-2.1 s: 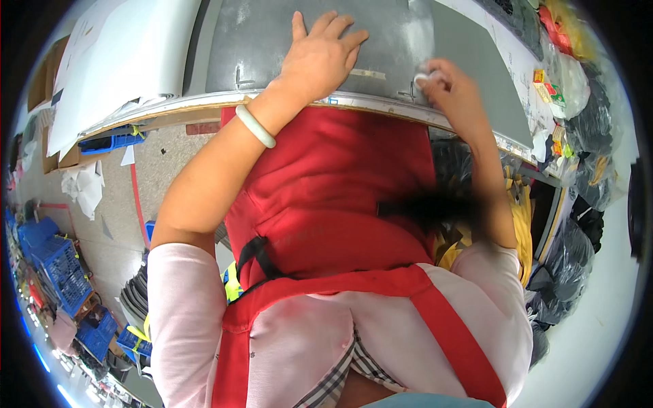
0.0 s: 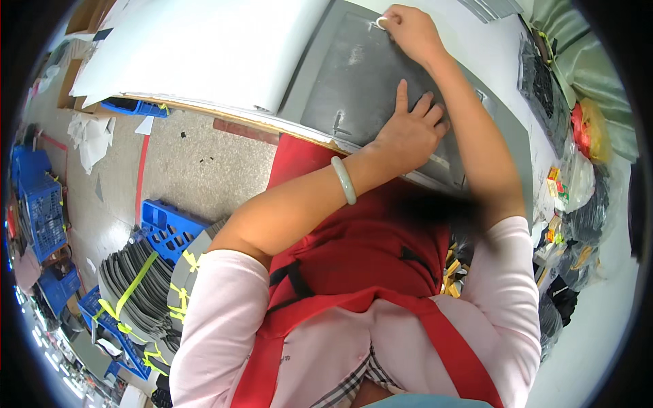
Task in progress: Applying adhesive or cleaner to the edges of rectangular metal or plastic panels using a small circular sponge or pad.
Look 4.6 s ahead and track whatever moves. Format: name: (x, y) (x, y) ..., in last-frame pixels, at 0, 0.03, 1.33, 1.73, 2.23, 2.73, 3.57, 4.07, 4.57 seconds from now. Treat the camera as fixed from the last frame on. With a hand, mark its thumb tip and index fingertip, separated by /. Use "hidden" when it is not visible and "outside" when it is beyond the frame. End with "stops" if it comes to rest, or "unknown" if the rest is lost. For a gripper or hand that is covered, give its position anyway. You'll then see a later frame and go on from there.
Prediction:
small round white chalk: (382, 22) (384, 21) (349, 119) (366, 113) (504, 123) (537, 150) (530, 143) (509, 156) (515, 163)
dark gray slotted template panel: (386, 102) (386, 102) (386, 102) (386, 102) (386, 102) (439, 118) (464, 117) (444, 105) (454, 118)
gray sheet with white backing: (510, 143) (510, 143) (510, 143) (510, 143) (510, 143) (510, 143) (510, 143) (540, 158) (237, 22)
left hand: (435, 139)/(440, 122) (435, 139)/(441, 122) (438, 145)/(449, 122) (432, 135)/(444, 120) (436, 131)/(444, 116) (422, 203)/(435, 196) (468, 182)/(478, 176) (477, 151)/(485, 142) (95, 17)/(98, 15)
right hand: (383, 20)/(388, 21) (385, 20)/(390, 22) (352, 119)/(358, 116) (374, 115)/(377, 108) (507, 123)/(503, 121) (533, 153)/(536, 145) (528, 146)/(523, 138) (511, 160)/(509, 151) (512, 159)/(507, 148)

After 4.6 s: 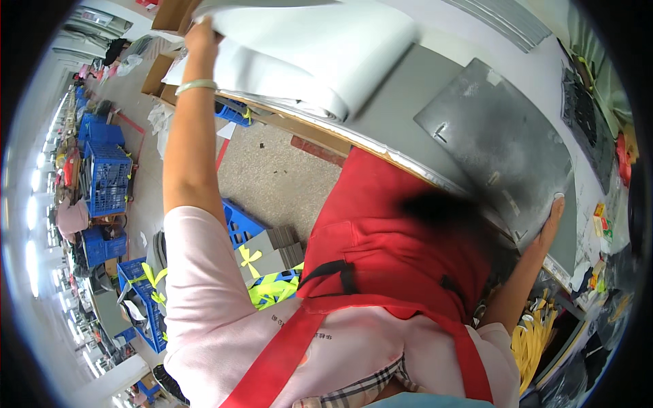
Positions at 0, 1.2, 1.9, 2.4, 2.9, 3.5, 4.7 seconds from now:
small round white chalk: (559, 196) (528, 155) (526, 154) (521, 149) (521, 149) (528, 153) (505, 201)
dark gray slotted template panel: (500, 148) (462, 130) (462, 132) (458, 130) (459, 128) (452, 129) (452, 129)
gray sheet with white backing: (316, 51) (297, 64) stops
left hand: (195, 22)/(197, 21) (401, 155)/(406, 141) (399, 154)/(399, 142) (398, 152)/(397, 142) (399, 152)/(399, 139) (479, 162)/(479, 156) (477, 153)/(484, 140)
right hand: (556, 191)/(552, 181) (528, 154)/(528, 160) (525, 153)/(526, 158) (522, 152)/(528, 159) (522, 150)/(527, 157) (531, 154)/(532, 155) (506, 201)/(509, 197)

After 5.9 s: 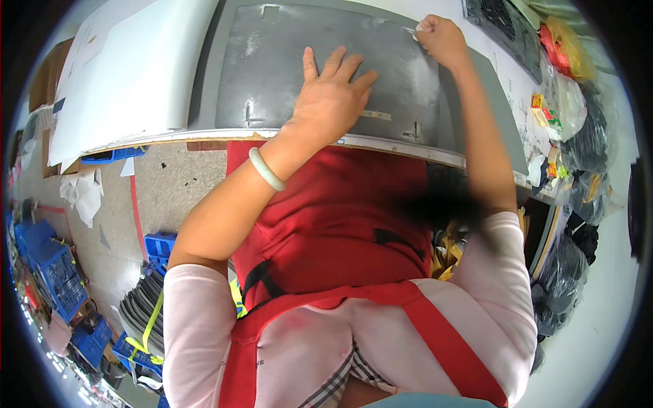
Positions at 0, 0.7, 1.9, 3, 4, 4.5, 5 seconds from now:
small round white chalk: (419, 32) (275, 3) (264, 99) (358, 49) (482, 85) (473, 67) (463, 68)
dark gray slotted template panel: (332, 71) (332, 71) (332, 71) (332, 71) (353, 54) (384, 41) (372, 53)
left hand: (365, 90)/(373, 73) (372, 95)/(377, 75) (381, 100)/(382, 73) (369, 90)/(370, 74) (394, 202)/(410, 195) (323, 124)/(321, 106) (315, 121)/(320, 108)
right hand: (417, 28)/(423, 27) (273, 3)/(282, 1) (259, 96)/(263, 94) (361, 53)/(363, 52) (471, 81)/(469, 75) (471, 69)/(464, 64) (461, 72)/(456, 68)

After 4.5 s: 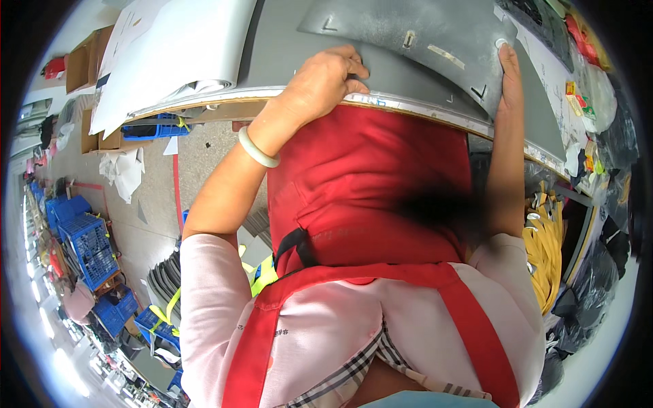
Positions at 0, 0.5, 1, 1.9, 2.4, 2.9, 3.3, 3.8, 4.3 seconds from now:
small round white chalk: (502, 44) (493, 46) (511, 53) (508, 64) (511, 73) (471, 40) (464, 45) (463, 45) (459, 45)
dark gray slotted template panel: (418, 22) (410, 34) (429, 23) (413, 25) (424, 48) (382, 40) (379, 41) (377, 43) (384, 44)
gray sheet with white backing: (383, 73) (383, 73) (378, 67) outside (201, 47) (184, 48) stops
left hand: (364, 88)/(362, 73) (356, 85)/(361, 74) (427, 100)/(444, 95) outside (125, 105)/(128, 113) (287, 67)/(286, 54) (311, 91)/(308, 75) (310, 90)/(304, 79) (305, 90)/(301, 80)
right hand: (500, 45)/(494, 41) (492, 49)/(487, 46) (510, 53)/(502, 49) (515, 80)/(507, 70) (509, 73)/(505, 66) (469, 40)/(469, 42) (464, 45)/(467, 50) stops

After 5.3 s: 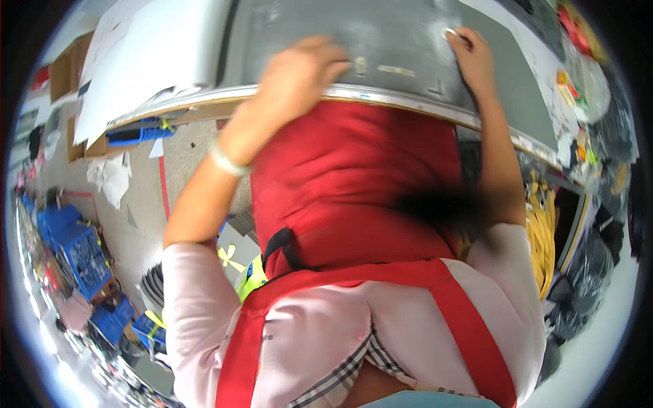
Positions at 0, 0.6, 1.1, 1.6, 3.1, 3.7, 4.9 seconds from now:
small round white chalk: (449, 34) (445, 72) (441, 92) (448, 83) outside outside (276, 69)
left hand: (342, 66)/(339, 58) (390, 52)/(394, 40) (392, 53)/(394, 37) (391, 50)/(398, 36) (396, 56)/(399, 42) (402, 57)/(402, 41) (395, 61)/(400, 39)
right hand: (446, 33)/(454, 35) (451, 74)/(448, 73) (441, 92)/(445, 87) (445, 87)/(445, 82) outside outside (275, 72)/(282, 56)

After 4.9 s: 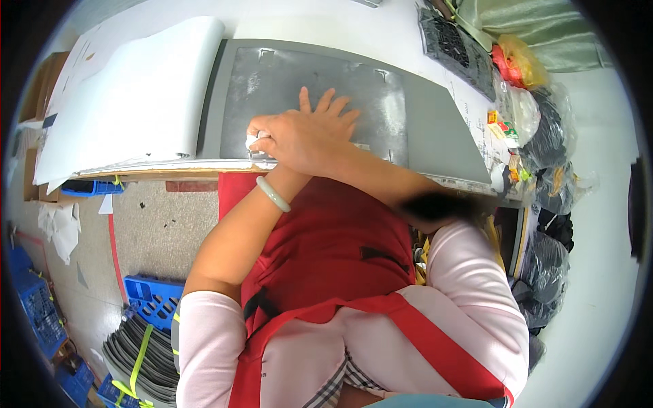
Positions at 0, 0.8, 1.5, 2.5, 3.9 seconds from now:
small round white chalk: (253, 142) (256, 145) (411, 92) (440, 93) (454, 124)
dark gray slotted template panel: (316, 104) (316, 104) (316, 104) (357, 86) (375, 85)
gray sheet with white backing: (441, 133) (441, 133) (441, 133) (441, 133) (251, 57)
left hand: (350, 131)/(354, 110) (355, 126)/(356, 112) (349, 121)/(351, 106) (323, 158)/(325, 139) (178, 16)/(168, 27)
right hand: (253, 145)/(259, 129) (259, 142)/(267, 136) (411, 90)/(409, 92) (438, 96)/(433, 93) (453, 123)/(444, 114)

